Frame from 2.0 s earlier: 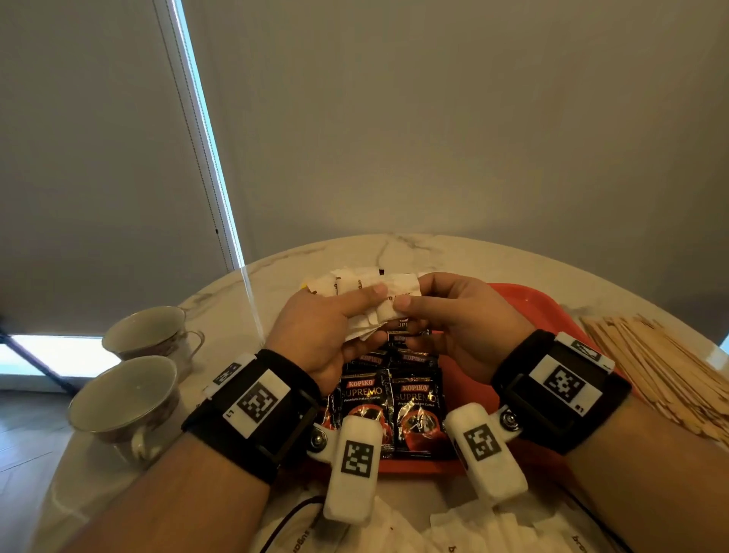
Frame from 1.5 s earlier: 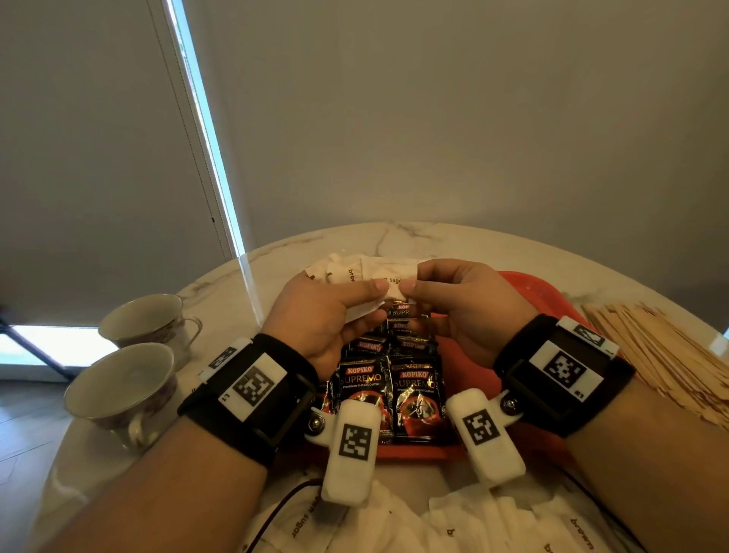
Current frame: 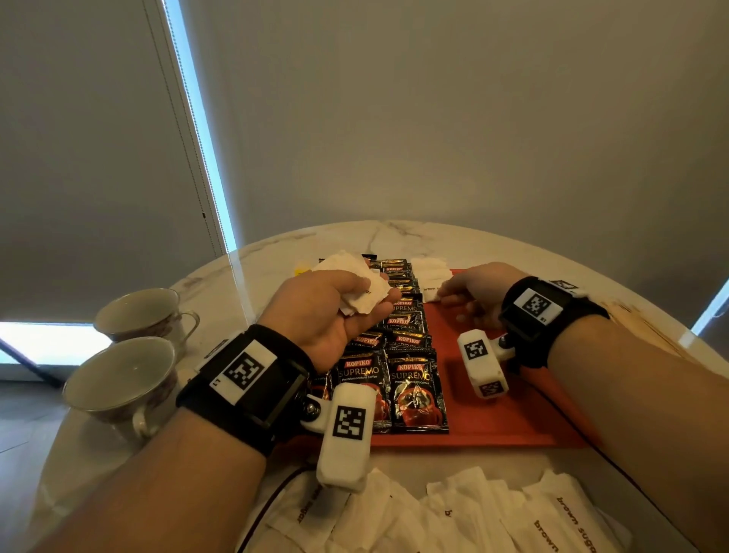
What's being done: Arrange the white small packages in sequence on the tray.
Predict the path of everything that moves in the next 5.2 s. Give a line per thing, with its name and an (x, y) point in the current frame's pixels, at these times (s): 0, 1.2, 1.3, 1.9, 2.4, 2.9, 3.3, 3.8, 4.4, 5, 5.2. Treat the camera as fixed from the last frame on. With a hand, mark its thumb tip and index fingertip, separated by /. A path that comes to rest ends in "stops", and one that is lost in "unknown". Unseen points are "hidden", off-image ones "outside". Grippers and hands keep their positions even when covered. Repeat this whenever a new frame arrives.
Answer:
bunch of white sugar packets: (355, 280) (350, 286) (347, 286) (351, 287) (350, 285) (348, 283) (359, 290) (344, 262) (336, 264) (353, 283) (355, 282)
white brown-sugar packet: hidden (393, 268) (390, 268) (410, 259) (445, 291) (437, 295) stops
white brown-sugar packet: hidden hidden hidden hidden hidden hidden (369, 287) (376, 275) (384, 278) (419, 257) (456, 276)
left hand: (366, 287)/(372, 272) (376, 254)/(376, 262) (373, 255)/(371, 261) (374, 259)/(377, 263) (370, 256)/(373, 262) (367, 255)/(371, 259) (359, 290)/(376, 263) (378, 273)/(364, 241) (368, 255)/(365, 249) (371, 291)/(368, 263) (352, 294)/(363, 261)
right hand: (443, 290)/(441, 297) (405, 261)/(401, 273) (403, 261)/(398, 272) (417, 269)/(422, 262) (458, 302)/(459, 303) (457, 291)/(460, 294) (439, 283)/(434, 287) (384, 286)/(388, 285) (395, 284)/(397, 284) (433, 270)/(441, 266) (467, 289)/(474, 283)

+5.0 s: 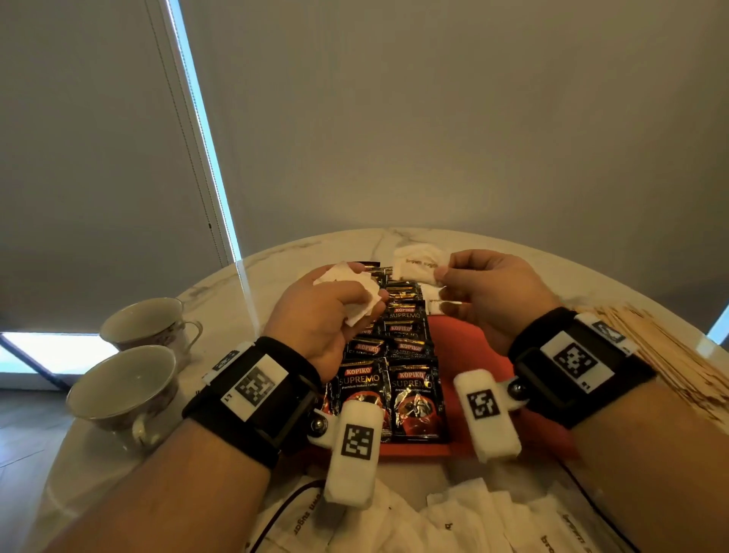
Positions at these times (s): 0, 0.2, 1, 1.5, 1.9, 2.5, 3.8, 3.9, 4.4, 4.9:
bunch of white sugar packets: (353, 290) (355, 289) (354, 285) (361, 286) (367, 304) (376, 313) (365, 295) (364, 295) (357, 282) (360, 293)
white brown-sugar packet: (418, 263) (458, 282) (444, 305) (438, 309) hidden hidden hidden hidden hidden hidden
white brown-sugar packet: hidden hidden hidden (371, 284) (392, 283) (410, 301) (447, 316) stops
white brown-sugar packet: hidden hidden hidden hidden hidden hidden hidden hidden (378, 289) (403, 294)
left hand: (371, 297)/(368, 270) (352, 301)/(363, 268) (353, 297)/(360, 264) (377, 301)/(370, 262) (381, 271)/(378, 273) (393, 279)/(393, 288) (362, 281)/(369, 272) (360, 280)/(367, 270) (372, 304)/(375, 266) (391, 282)/(389, 279)
right hand: (434, 276)/(442, 272) (470, 295)/(477, 289) (460, 310)/(471, 316) (427, 273)/(424, 285) (403, 290)/(407, 292) (423, 259)/(414, 278) (458, 310)/(470, 321) (459, 294)/(471, 310) (445, 275)/(438, 294) (418, 277)/(415, 285)

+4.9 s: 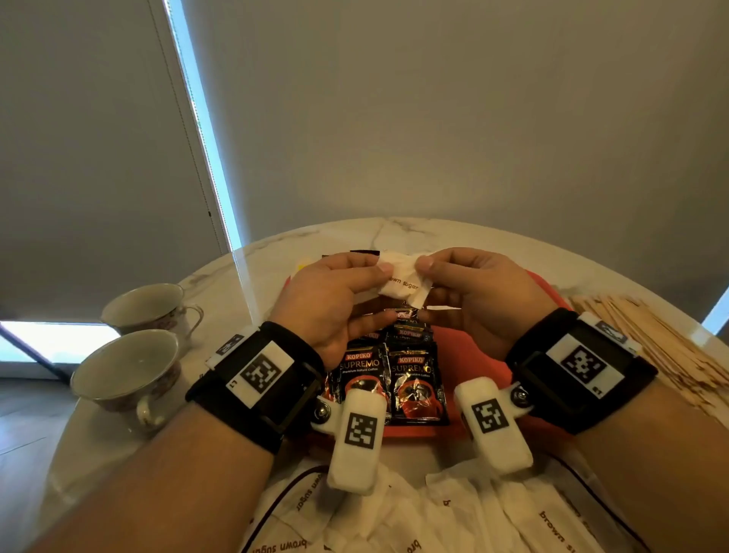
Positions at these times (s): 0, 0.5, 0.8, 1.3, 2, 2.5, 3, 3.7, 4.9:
bunch of white sugar packets: (361, 278) (365, 289) (363, 287) (364, 276) (365, 270) (358, 270) (356, 263) (373, 279) hidden
white brown-sugar packet: (403, 279) (401, 284) (399, 281) (435, 268) (450, 310) (448, 311) hidden hidden hidden
white brown-sugar packet: hidden hidden hidden hidden hidden (377, 273) (404, 270) (420, 273) (454, 314)
left hand: (391, 268)/(389, 265) (391, 262)/(394, 267) (386, 256)/(388, 261) (368, 264)/(369, 259) (358, 279)/(366, 254) (376, 277)/(375, 260) (394, 271)/(385, 255) (406, 297)/(412, 264) (360, 280)/(360, 247)
right hand: (418, 263)/(415, 271) (403, 302)/(406, 282) (415, 280)/(414, 293) (447, 279)/(456, 270) (469, 317)/(474, 317) (447, 295)/(447, 298) (415, 263)/(414, 272) (415, 285)/(414, 271) (471, 319)/(470, 313)

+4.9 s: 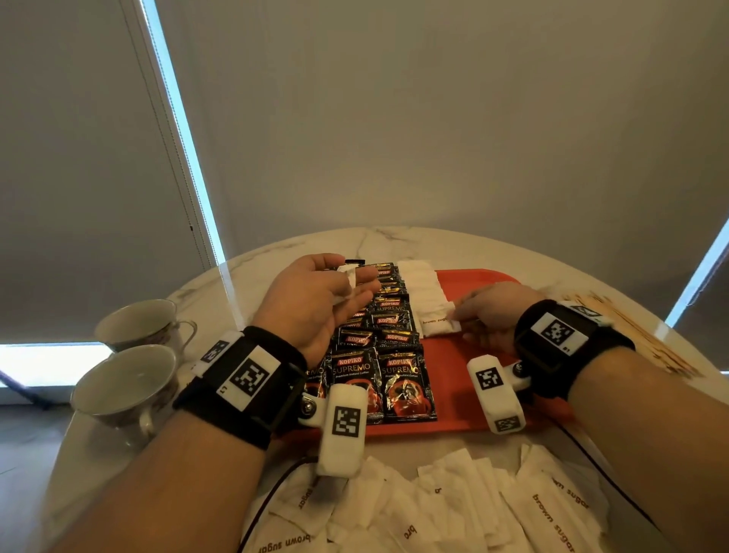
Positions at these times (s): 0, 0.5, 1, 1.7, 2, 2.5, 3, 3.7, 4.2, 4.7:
white brown-sugar packet: (347, 279) (349, 284) (375, 278) (394, 276) (389, 271) (427, 284) (443, 329) (442, 335) stops
left hand: (349, 290)/(347, 258) (347, 277)/(351, 263) (360, 259)/(361, 270) (376, 286)/(385, 253) (372, 282)/(380, 248) (368, 283)/(358, 250) (346, 269)/(342, 245) (344, 269)/(338, 246) (332, 237)/(329, 225) outside/(321, 471)
right hand: (453, 321)/(452, 316) (435, 306)/(433, 311) (374, 284)/(368, 284) (413, 257)/(403, 269) (411, 259)/(408, 264) (437, 297)/(440, 293) (458, 343)/(460, 341) (444, 318)/(438, 322) (417, 329)/(413, 329) outside/(350, 510)

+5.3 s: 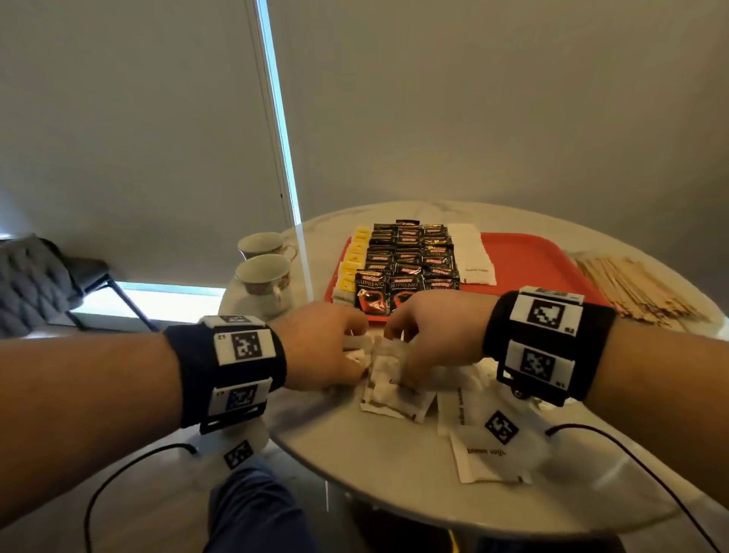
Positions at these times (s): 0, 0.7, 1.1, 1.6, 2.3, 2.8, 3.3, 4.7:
bunch of white sugar packets: (382, 371) (409, 252) (416, 230) (401, 239) (395, 236) (413, 234) (394, 230) (405, 239)
white brown-sugar packet: hidden hidden hidden (439, 230) (457, 228) (451, 249) (443, 226) (473, 276)
left hand: (370, 367)/(367, 348) (396, 238)/(419, 233) (429, 214)/(430, 215) (421, 223)/(423, 220) (414, 227)/(405, 226) (446, 249)/(447, 225) (430, 231)/(419, 223) (421, 232)/(420, 232)
right hand: (395, 380)/(381, 348) (421, 256)/(409, 240) (447, 227)/(449, 211) (452, 233)/(448, 229) (466, 214)/(463, 219) (452, 229)/(451, 229) (456, 231)/(458, 230) (472, 261)/(469, 265)

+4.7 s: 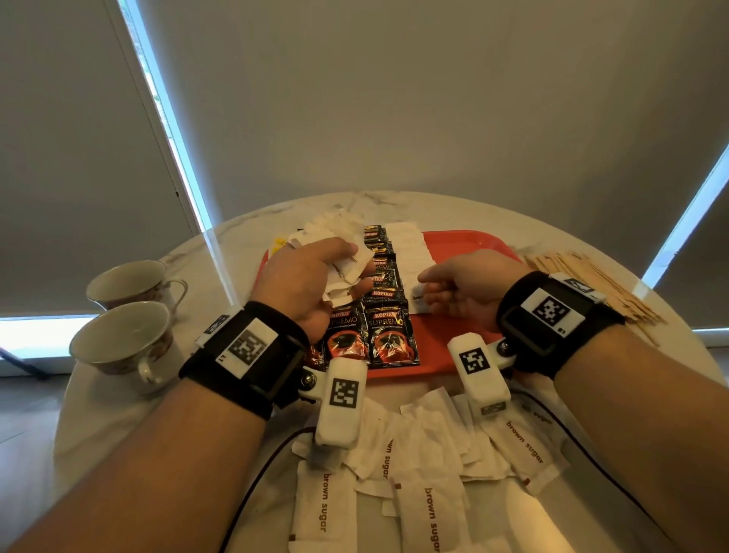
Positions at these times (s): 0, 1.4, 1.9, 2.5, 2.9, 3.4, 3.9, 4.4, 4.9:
bunch of white sugar packets: (337, 251) (337, 247) (326, 244) (327, 247) (346, 263) (362, 282) (346, 255) (354, 268) (344, 263)
white brown-sugar packet: hidden (392, 247) (436, 303) (431, 310) stops
white brown-sugar packet: hidden hidden hidden hidden hidden (406, 252) (396, 267) (407, 255) (435, 306)
left hand: (356, 249)/(354, 248) (373, 256)/(362, 253) (360, 245)/(345, 246) (360, 246)/(347, 251) (364, 264)/(363, 254) (381, 283)/(390, 263) (380, 247)/(380, 246) (386, 255)/(385, 253) (375, 257)/(374, 254)
right hand: (421, 277)/(419, 282) (399, 260)/(400, 248) (451, 301)/(447, 296) (447, 293)/(447, 284) (422, 280)/(420, 285) (419, 239)/(416, 242) (396, 266)/(394, 262) (414, 258)/(412, 259) (446, 308)/(449, 307)

